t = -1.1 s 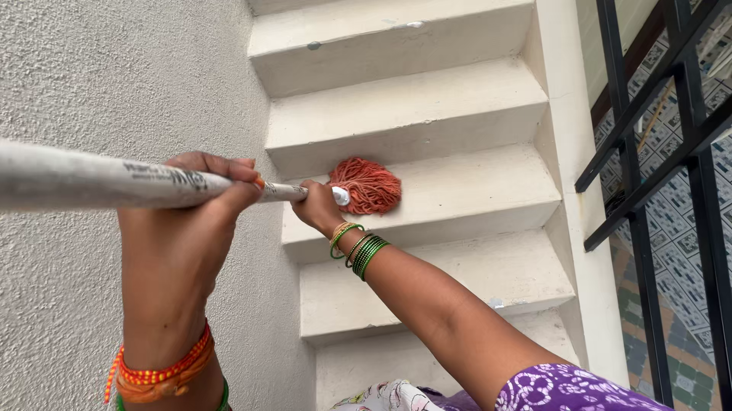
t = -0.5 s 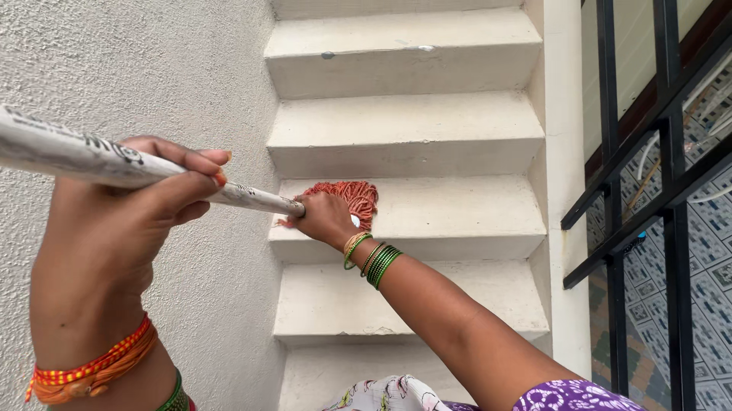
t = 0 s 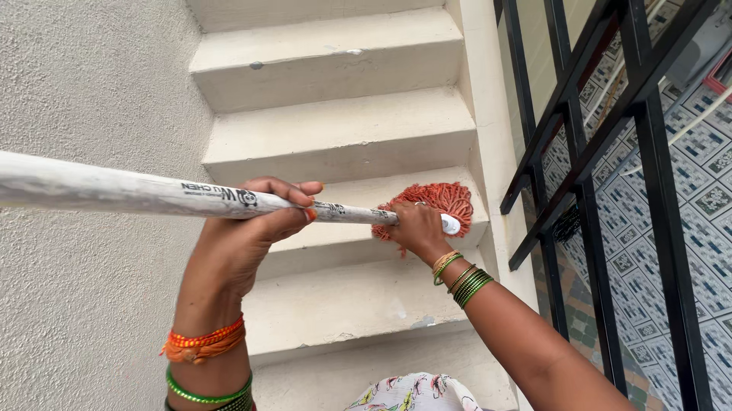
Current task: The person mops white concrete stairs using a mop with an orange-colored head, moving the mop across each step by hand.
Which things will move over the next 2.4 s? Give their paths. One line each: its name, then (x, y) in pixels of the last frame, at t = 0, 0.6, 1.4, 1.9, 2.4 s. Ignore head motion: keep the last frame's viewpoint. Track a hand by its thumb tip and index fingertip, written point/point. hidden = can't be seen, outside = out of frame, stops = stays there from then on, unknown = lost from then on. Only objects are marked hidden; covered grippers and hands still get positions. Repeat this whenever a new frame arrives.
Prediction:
mop with orange head and white handle: (332, 212) (380, 222) (206, 270) (171, 269) (287, 226)
left hand: (307, 215)/(306, 207) (375, 235)/(373, 235) (206, 300)/(204, 299) (93, 327)/(97, 324) (243, 245)/(240, 240)
right hand: (381, 224)/(388, 213) (417, 222)/(419, 221) (223, 253)/(225, 245) (224, 260)/(230, 253) (346, 219)/(350, 215)

